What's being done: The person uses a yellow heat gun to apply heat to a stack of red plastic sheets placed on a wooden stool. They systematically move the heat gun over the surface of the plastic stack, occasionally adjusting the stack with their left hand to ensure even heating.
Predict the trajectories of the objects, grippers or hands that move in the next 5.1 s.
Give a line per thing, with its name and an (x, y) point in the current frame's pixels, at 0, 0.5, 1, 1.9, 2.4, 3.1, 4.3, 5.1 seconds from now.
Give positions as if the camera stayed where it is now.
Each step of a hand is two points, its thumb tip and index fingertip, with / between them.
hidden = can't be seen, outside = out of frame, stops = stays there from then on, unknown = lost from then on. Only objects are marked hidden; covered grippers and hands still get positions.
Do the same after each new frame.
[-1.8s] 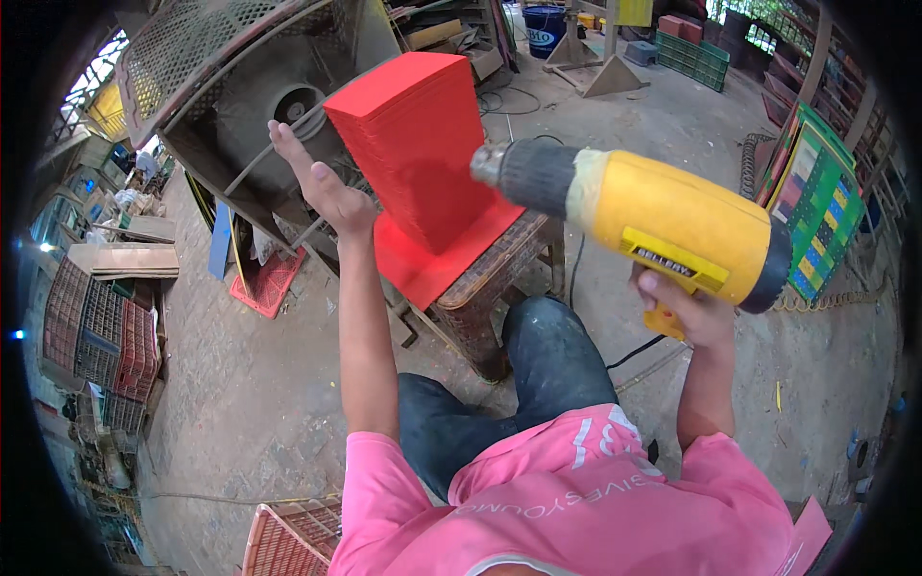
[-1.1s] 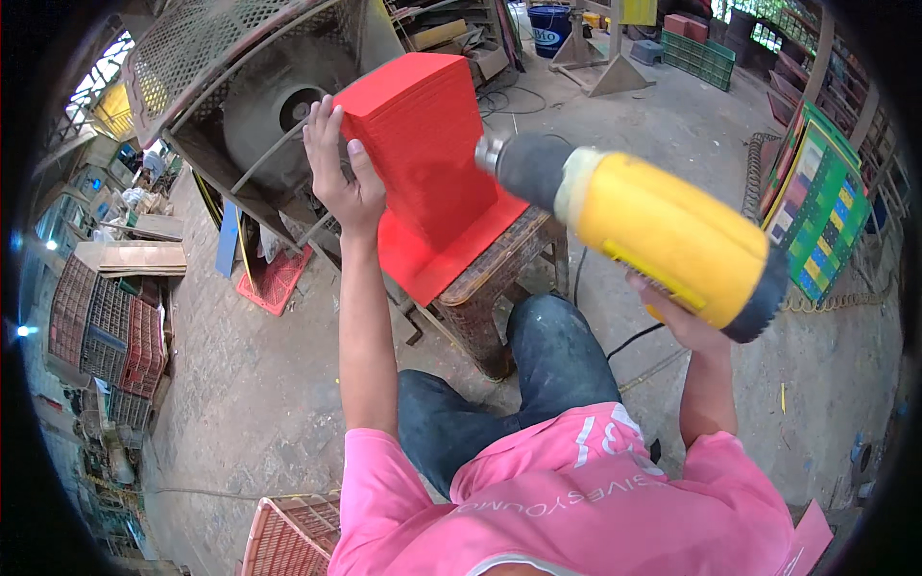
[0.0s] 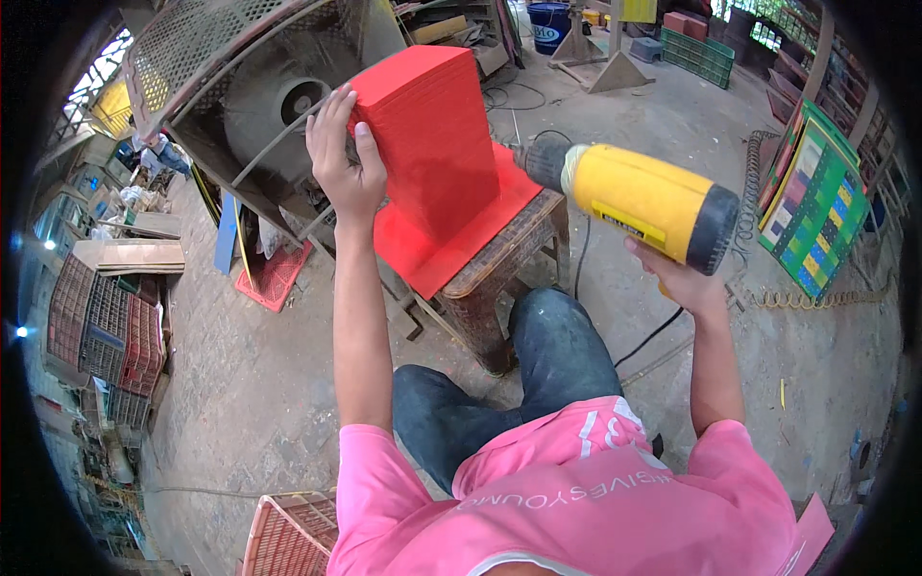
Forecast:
yellow heat gun: (631, 197) (648, 154) (638, 178) (630, 172) (636, 139) (611, 182) (650, 242) (704, 24)
left hand: (357, 122)/(357, 92) (358, 119)/(355, 92) (358, 118)/(360, 93) (356, 114)/(362, 94) (357, 114)/(361, 94) (338, 129)/(327, 92) (346, 175)/(327, 146) (506, 430)/(514, 428)
right hand: (631, 248)/(635, 219) (636, 209)/(642, 196) (634, 227)/(641, 216) (621, 223)/(625, 208) (628, 192)/(632, 183) (604, 239)/(613, 216) (661, 285)/(658, 257) (718, 43)/(702, 45)

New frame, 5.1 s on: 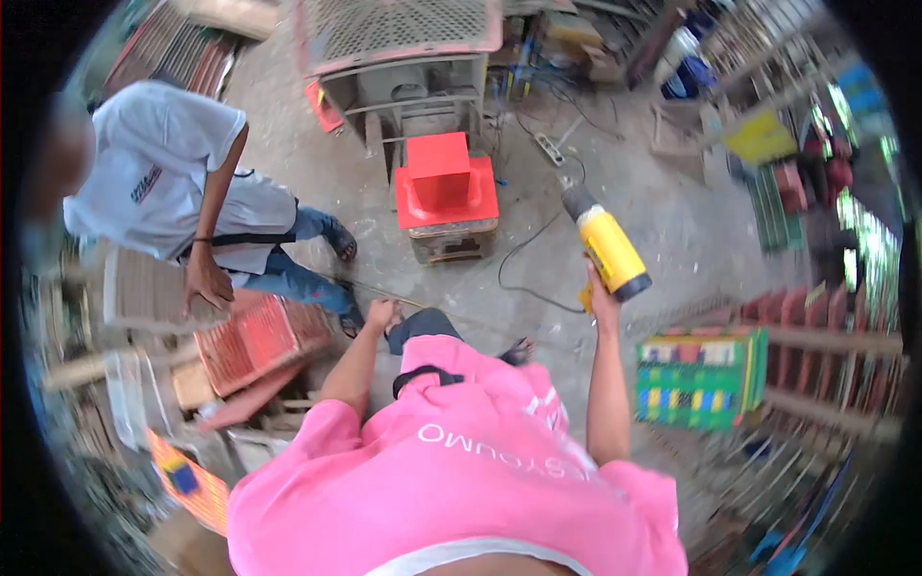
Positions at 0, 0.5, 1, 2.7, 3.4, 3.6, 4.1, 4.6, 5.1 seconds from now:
yellow heat gun: (608, 248) (649, 183) (551, 174) (533, 230) (418, 282) (413, 290) (387, 305) (357, 293) (339, 229)
left hand: (393, 300)/(397, 301) (481, 344)/(480, 348) (489, 318)/(491, 317) (557, 389)/(557, 386) (298, 344)/(304, 334) (275, 273)/(284, 265) (306, 213)/(317, 214) (320, 194)/(322, 201) (316, 206)/(321, 204)
right hand: (584, 265)/(595, 252) (636, 201)/(629, 190) (558, 194)/(557, 191) (556, 239)/(543, 227) (436, 307)/(425, 298) (431, 316)/(416, 297) (397, 323)/(396, 308) (346, 298)/(358, 296) (330, 235)/(335, 240)

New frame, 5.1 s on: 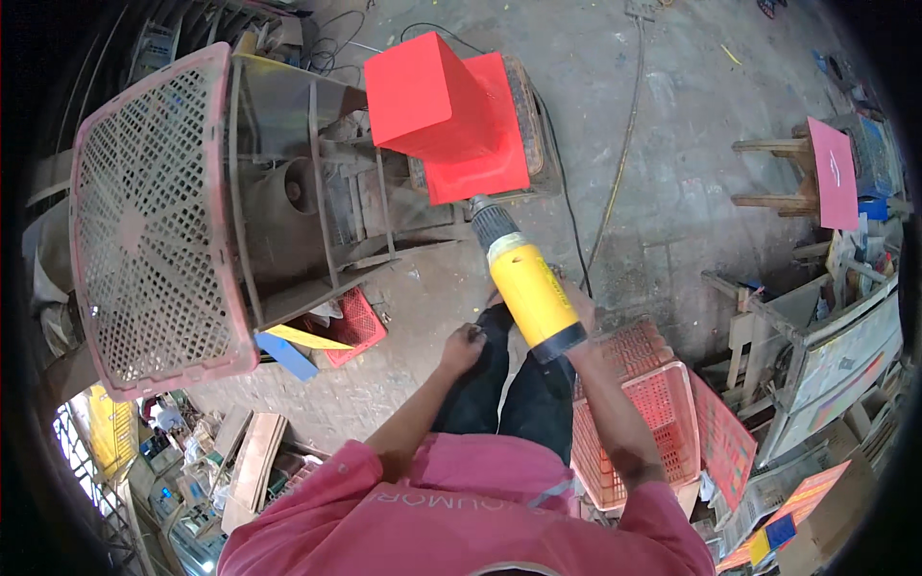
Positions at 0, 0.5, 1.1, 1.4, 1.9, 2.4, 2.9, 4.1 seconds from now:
yellow heat gun: (529, 288) (523, 274) (574, 211) (547, 246) (587, 231) (577, 234) (583, 242) (614, 248)
left hand: (482, 336)/(479, 330) (522, 306)/(523, 295) (552, 236)/(548, 232) (545, 230)/(542, 224) (542, 223)/(539, 217) (534, 220)/(531, 215) stops
right hand: (538, 303)/(547, 294) (524, 299)/(529, 285) (568, 247)/(571, 232) (557, 281)/(547, 264) (569, 254)/(571, 242) (580, 271)/(577, 255) (579, 268)/(581, 258) (599, 270)/(601, 262)

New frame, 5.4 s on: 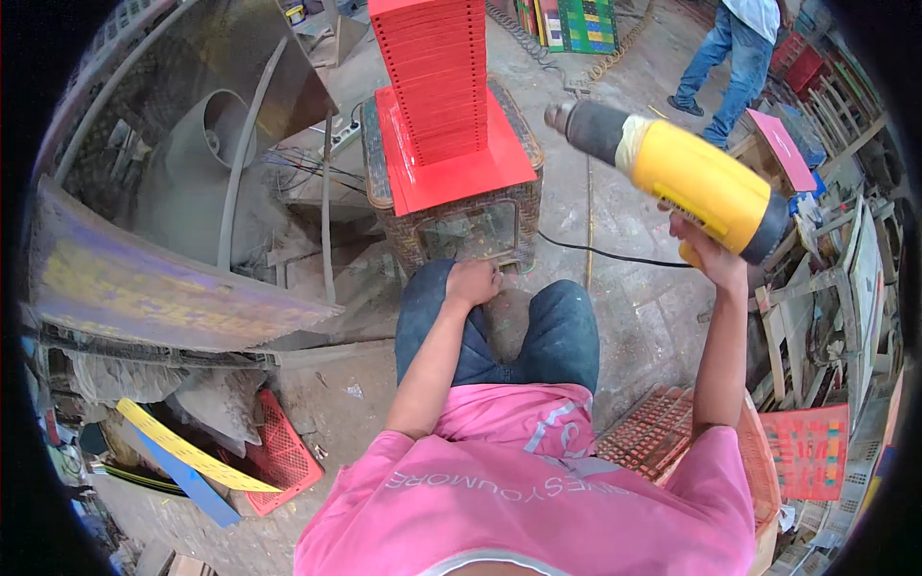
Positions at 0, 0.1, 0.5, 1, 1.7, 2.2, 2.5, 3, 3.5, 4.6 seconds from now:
yellow heat gun: (680, 180) (688, 160) (722, 98) (663, 179) (630, 158) (627, 173) (584, 218) (626, 234) (670, 258) (693, 332)
left hand: (499, 276)/(490, 277) (498, 277)/(489, 278) (501, 278)/(490, 278) (499, 278)/(490, 277) (503, 277)/(492, 276) (501, 277)/(493, 276) (502, 278)/(493, 276) (499, 276)/(493, 275) (491, 279)/(485, 276) (474, 299)/(476, 289)
right hand: (674, 223)/(673, 201) (677, 205)/(675, 184) (703, 137)/(701, 106) (666, 222)/(667, 211) (609, 212)/(614, 190) (608, 226)/(614, 197) (591, 251)/(597, 216) (637, 268)/(644, 241) (700, 277)/(702, 257) (731, 276)/(728, 287)

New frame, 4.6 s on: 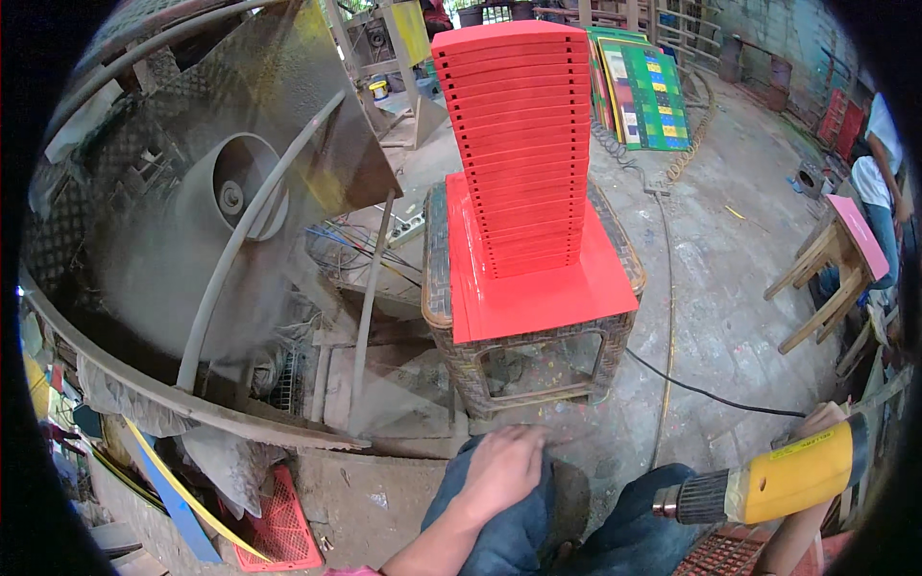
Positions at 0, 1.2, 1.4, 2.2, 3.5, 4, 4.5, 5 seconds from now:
yellow heat gun: (781, 480) (819, 419) (888, 339) (859, 291) (708, 157) (697, 138) (611, 93) (558, 81)
left hand: (536, 446)/(541, 433) (472, 485)/(483, 470) (474, 487)/(484, 471) (483, 489)/(489, 469) (648, 535)/(615, 462) (716, 419)/(652, 422) (717, 305)/(713, 335) (704, 160)/(683, 218)
right hand: (830, 408)/(826, 422) (877, 386)/(886, 341) (882, 366)/(890, 323) (842, 356)/(849, 323) (734, 179)/(724, 182) (733, 142)/(716, 145) (643, 89)/(641, 97) (585, 70)/(586, 77)

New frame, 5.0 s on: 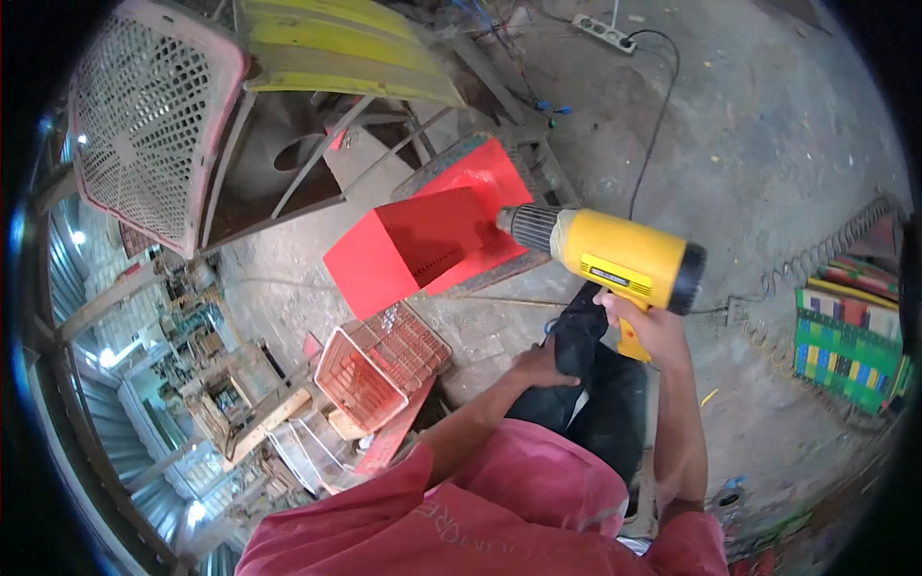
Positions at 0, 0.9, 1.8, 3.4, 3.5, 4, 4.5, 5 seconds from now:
yellow heat gun: (611, 256) (616, 128) (552, 95) (612, 150) (610, 199) (595, 258) (592, 299) (557, 284)
left hand: (577, 377)/(553, 336) (628, 279)/(601, 271) (625, 249)/(599, 252) (699, 217)/(691, 207) (680, 228)/(674, 219) (660, 226)/(663, 216) (654, 235)/(656, 225) (662, 228)/(659, 222)
right hand: (607, 299)/(608, 296) (652, 140)/(637, 132) (588, 113)/(571, 95) (651, 164)/(635, 146) (660, 212)/(644, 197) (633, 269)/(612, 257) (619, 306)/(596, 298) (615, 265)/(590, 247)

